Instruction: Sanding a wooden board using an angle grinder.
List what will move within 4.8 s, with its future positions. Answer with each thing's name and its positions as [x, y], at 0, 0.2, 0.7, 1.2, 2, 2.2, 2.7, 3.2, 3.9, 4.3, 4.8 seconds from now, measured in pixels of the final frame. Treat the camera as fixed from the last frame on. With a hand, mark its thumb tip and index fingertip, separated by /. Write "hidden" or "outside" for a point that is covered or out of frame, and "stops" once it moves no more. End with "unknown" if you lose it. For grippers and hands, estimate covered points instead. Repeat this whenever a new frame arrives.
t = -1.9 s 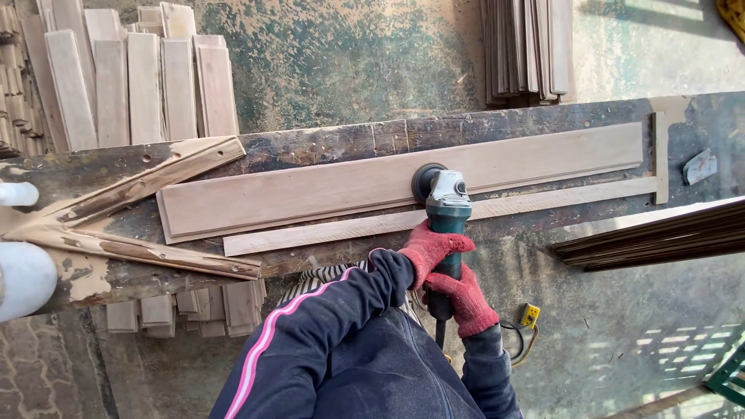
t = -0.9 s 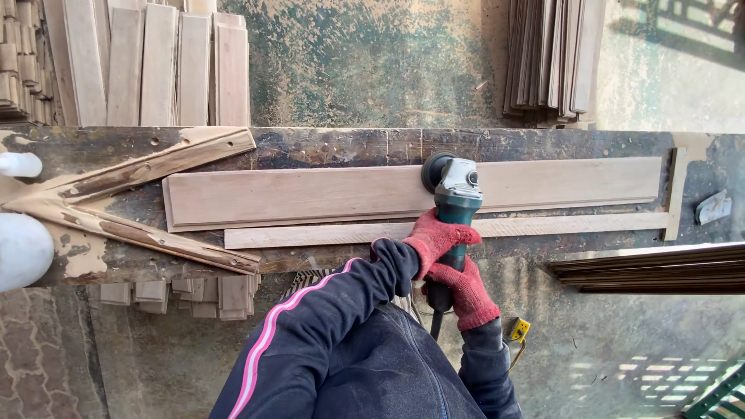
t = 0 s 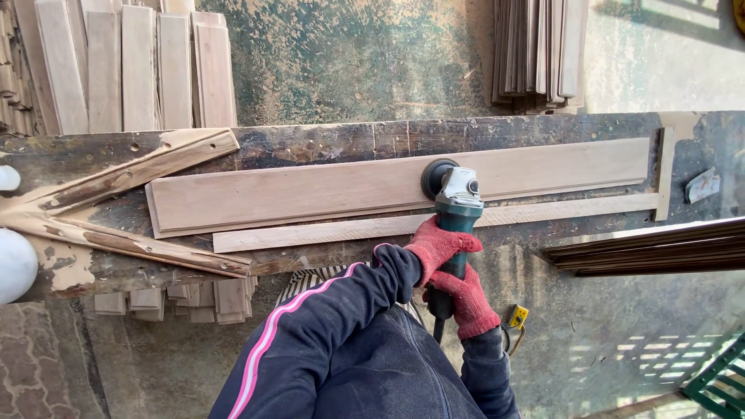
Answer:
teal and silver angle grinder: [458, 212] [434, 219] [413, 216] [422, 206] [381, 207] [426, 209] [321, 203] [267, 214] [463, 214] [425, 212] [322, 233]
left hand: [475, 246]/[457, 227] [459, 248]/[440, 232] [438, 251]/[421, 231] [444, 236]/[426, 220] [410, 236]/[393, 220] [449, 243]/[434, 224] [349, 225]/[338, 216] [309, 220]/[293, 222] [477, 244]/[460, 225] [449, 242]/[430, 225] [352, 253]/[351, 249]
right hand: [424, 278]/[434, 271] [415, 290]/[425, 275] [398, 290]/[409, 271] [403, 281]/[415, 267] [375, 285]/[388, 266] [396, 281]/[408, 272] [320, 283]/[334, 260] [274, 287]/[291, 258] [430, 281]/[440, 271] [406, 285]/[417, 268] [337, 306]/[346, 270]

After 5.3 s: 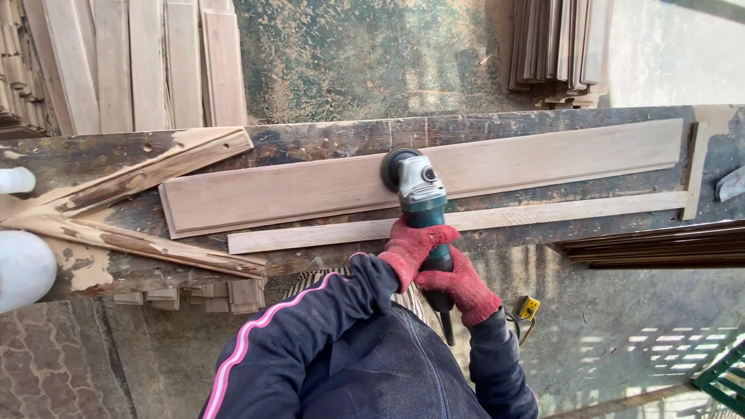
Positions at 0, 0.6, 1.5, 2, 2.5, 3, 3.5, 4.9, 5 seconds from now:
teal and silver angle grinder: [424, 205] [459, 216] [280, 234] [421, 212] [459, 214] [360, 224] [274, 229] [456, 197] [436, 196]
left hand: [457, 232]/[434, 217] [482, 252]/[463, 232] [325, 240]/[311, 240] [448, 246]/[429, 227] [486, 250]/[463, 232] [380, 256]/[369, 239] [320, 240]/[301, 237] [483, 230]/[461, 214] [469, 227]/[447, 212]
right hand: [416, 283]/[425, 259] [432, 291]/[441, 278] [289, 312]/[306, 274] [405, 289]/[415, 268] [433, 291]/[442, 276] [343, 303]/[357, 280] [276, 305]/[291, 269] [428, 273]/[439, 255] [417, 274]/[429, 253]

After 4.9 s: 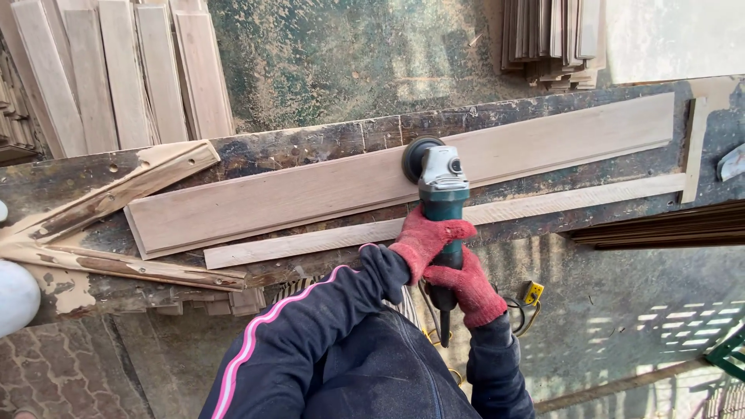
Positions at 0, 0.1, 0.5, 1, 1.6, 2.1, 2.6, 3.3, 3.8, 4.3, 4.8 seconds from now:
teal and silver angle grinder: [443, 196] [422, 197] [453, 195] [450, 201] [457, 205] [388, 210] [415, 210] [446, 209] [350, 221] [253, 229] [374, 199]
left hand: [473, 230]/[450, 213] [458, 228]/[435, 212] [478, 229]/[456, 210] [477, 236]/[453, 217] [485, 240]/[463, 220] [421, 236]/[402, 221] [443, 244]/[423, 225] [464, 242]/[445, 223] [375, 250]/[361, 234] [295, 241]/[283, 234] [395, 234]/[382, 215]
right hand: [420, 277]/[432, 257] [409, 279]/[421, 255] [428, 276]/[439, 257] [427, 282]/[437, 263] [431, 286]/[442, 266] [387, 293]/[396, 262] [398, 291]/[406, 266] [419, 289]/[429, 269] [344, 306]/[357, 277] [267, 307]/[281, 271] [365, 284]/[379, 263]

